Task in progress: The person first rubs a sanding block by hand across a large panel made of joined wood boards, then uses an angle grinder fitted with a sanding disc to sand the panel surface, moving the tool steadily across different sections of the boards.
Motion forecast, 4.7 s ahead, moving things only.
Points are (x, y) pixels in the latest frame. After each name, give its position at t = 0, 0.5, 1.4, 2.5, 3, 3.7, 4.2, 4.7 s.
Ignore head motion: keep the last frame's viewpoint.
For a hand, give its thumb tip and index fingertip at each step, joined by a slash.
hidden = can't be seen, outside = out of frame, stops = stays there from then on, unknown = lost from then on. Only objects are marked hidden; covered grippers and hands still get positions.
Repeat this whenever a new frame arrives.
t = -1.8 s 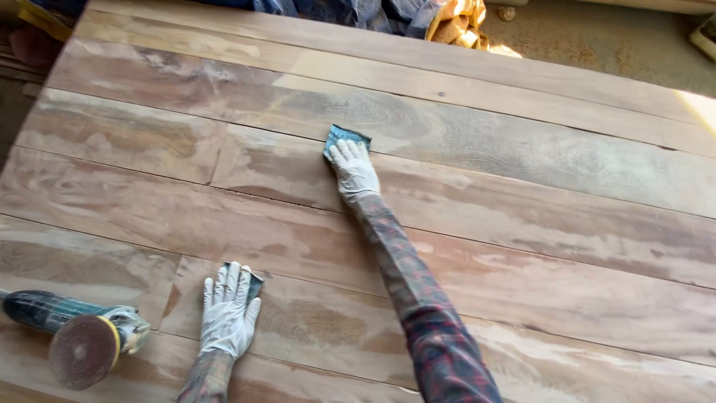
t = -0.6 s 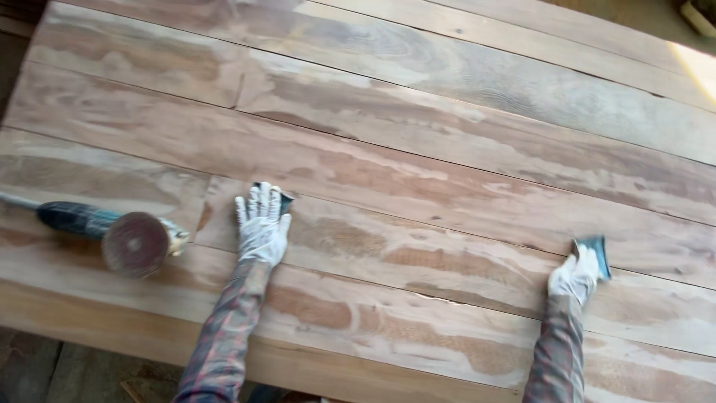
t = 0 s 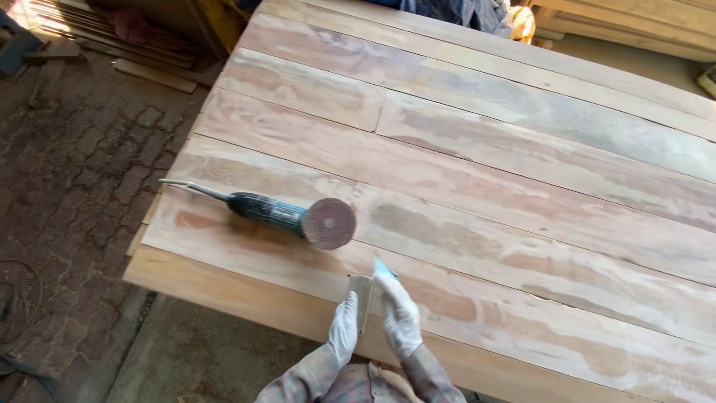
teal angle grinder with sanding disc: (289, 216) (289, 216) (289, 216) (280, 285) (187, 239) (231, 271) outside outside
blue-backed sandpaper piece: (384, 272) (278, 295) (309, 154) (183, 325) (82, 300) (212, 272) outside outside
blue-backed sandpaper piece: (359, 299) hidden hidden (206, 294) (108, 282) hidden hidden hidden
left hand: (359, 295)/(368, 284) (269, 288)/(289, 284) (312, 154)/(311, 143) (177, 319)/(191, 330) (77, 296)/(80, 312) (222, 282)/(246, 272) outside outside
right hand: (383, 297)/(377, 281) (317, 329)/(309, 315) (340, 365)/(340, 355) (264, 296)/(264, 291) (165, 251)/(171, 245) (213, 301)/(249, 277) outside/(490, 402) outside

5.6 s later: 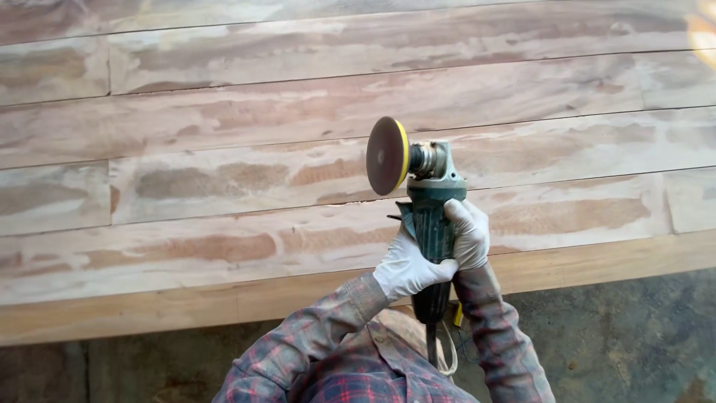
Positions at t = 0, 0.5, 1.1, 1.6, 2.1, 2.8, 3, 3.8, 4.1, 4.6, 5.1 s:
teal angle grinder with sanding disc: (433, 218) (464, 190) (459, 100) (441, 83) (440, 84) (412, 82) (407, 80) (360, 82) (329, 83) (281, 83) (284, 77)
blue-backed sandpaper piece: (406, 218) (436, 186) (443, 115) (422, 112) (422, 95) (395, 94) (390, 93) (346, 95) (317, 97) (270, 99) (272, 92)
left hand: (456, 264)/(442, 213) (476, 232)/(484, 196) (445, 114)/(453, 126) (425, 108)/(437, 124) (455, 98)/(450, 105) (428, 93)/(424, 102) (422, 93)/(419, 101) (377, 94)/(378, 102) (347, 92)/(349, 101) (297, 90)/(304, 100) (299, 84)/(307, 94)
right hand: (451, 203)/(433, 196) (475, 257)/(453, 242) (442, 153)/(443, 148) (428, 128)/(443, 111) (426, 128)/(441, 109) (402, 128)/(419, 107) (396, 128)/(413, 106) (352, 130)/(369, 108) (328, 132)/(344, 108) (281, 131)/(297, 108) (284, 126)/(300, 103)

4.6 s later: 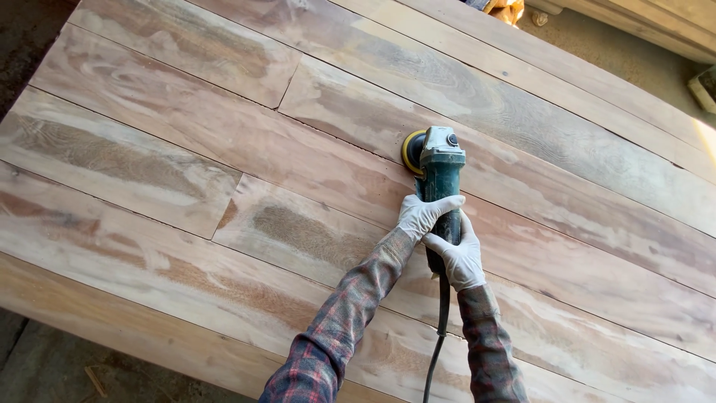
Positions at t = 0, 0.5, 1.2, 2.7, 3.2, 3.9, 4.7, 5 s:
teal angle grinder with sanding disc: (442, 182) (448, 179) (518, 208) (603, 232) (545, 210) (443, 168) (458, 172) (503, 191)
blue-backed sandpaper piece: (418, 188) (425, 184) (493, 208) hidden hidden hidden hidden hidden
left hand: (459, 201)/(450, 202) (466, 198)/(456, 199) (535, 230)/(517, 229) (623, 257)/(592, 257) (565, 233)/(540, 233) (461, 186)/(448, 186) (478, 190)/(462, 192) (524, 211)/(503, 210)
right hand: (426, 235)/(443, 210) (431, 231)/(448, 208) (493, 254)/(511, 234) (578, 276)/(590, 262) (519, 257)/(537, 241) (426, 218)/(446, 193) (445, 225)/(462, 201) (484, 241)/(502, 220)

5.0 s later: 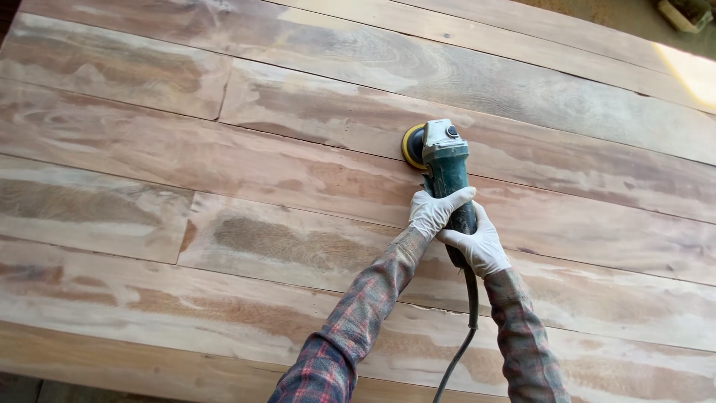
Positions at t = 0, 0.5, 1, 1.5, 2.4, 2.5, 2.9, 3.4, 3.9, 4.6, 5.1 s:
teal angle grinder with sanding disc: (449, 176) (558, 195) (600, 206) (540, 187) (380, 160) (374, 160) (391, 162) (383, 165) (394, 161) (475, 180) (465, 172)
left hand: (471, 192)/(455, 194) (580, 216)/(555, 220) (625, 229)/(594, 233) (564, 210)/(539, 212) (404, 176)/(396, 177) (399, 176)/(393, 177) (413, 180)/(405, 181) (407, 181)/(399, 182) (416, 179)/(408, 183) (499, 199)/(482, 202) (485, 192)/(468, 197)
right hand: (437, 231)/(455, 204) (539, 245)/(551, 228) (579, 253)/(590, 240) (522, 241)/(535, 224) (374, 220)/(391, 194) (370, 221)/(387, 195) (381, 223)/(400, 197) (379, 225)/(395, 195) (389, 222)/(406, 194) (462, 235)/(476, 217) (446, 228)/(462, 210)

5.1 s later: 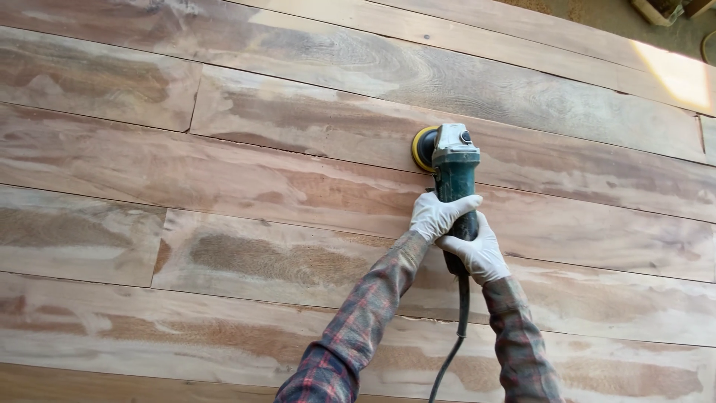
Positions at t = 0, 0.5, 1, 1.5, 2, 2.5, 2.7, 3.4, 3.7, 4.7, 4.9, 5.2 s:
teal angle grinder with sanding disc: (455, 180) (410, 181) (429, 188) (436, 188) (378, 174) (388, 177) (462, 191) (460, 182) (397, 156) (519, 136) (496, 147) (541, 165)
left hand: (476, 201)/(458, 204) (430, 202)/(418, 200) (449, 210)/(435, 209) (455, 210)/(441, 208) (396, 194)/(387, 194) (407, 198)/(398, 195) (477, 214)/(463, 213) (477, 204)/(461, 202) (416, 173)/(405, 178) (537, 153)/(517, 160) (522, 163)/(503, 168) (560, 183)/(534, 189)
right hand: (438, 238)/(454, 218) (392, 241)/(411, 216) (411, 247)/(429, 225) (415, 246)/(434, 226) (360, 235)/(382, 210) (374, 239)/(394, 212) (435, 247)/(455, 230) (434, 237)/(452, 219) (387, 218)/(401, 196) (517, 177)/(514, 167) (507, 191)/(504, 177) (536, 207)/(531, 203)

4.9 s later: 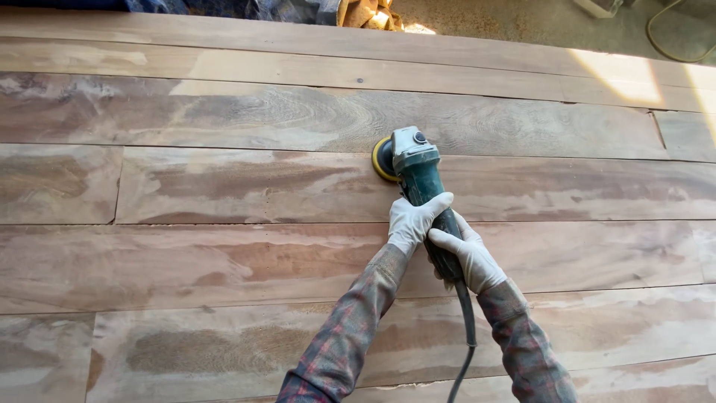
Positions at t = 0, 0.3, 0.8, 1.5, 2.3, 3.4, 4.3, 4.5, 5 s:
teal angle grinder with sanding disc: (422, 184) (470, 195) (350, 188) (400, 191) (403, 185) (444, 187) (400, 186) (393, 184) (393, 184)
left hand: (450, 196)/(438, 201) (492, 212)/(473, 219) (379, 201)/(376, 204) (423, 206)/(414, 212) (426, 196)/(416, 204) (470, 202)/(452, 214) (423, 200)/(411, 210) (420, 199)/(408, 209) (418, 199)/(405, 208)
right hand: (437, 231)/(436, 213) (471, 243)/(469, 236) (362, 241)/(368, 216) (402, 239)/(407, 229) (408, 232)/(411, 220) (452, 233)/(452, 226) (406, 234)/(410, 227) (400, 238)/(405, 226) (396, 233)/(402, 224)

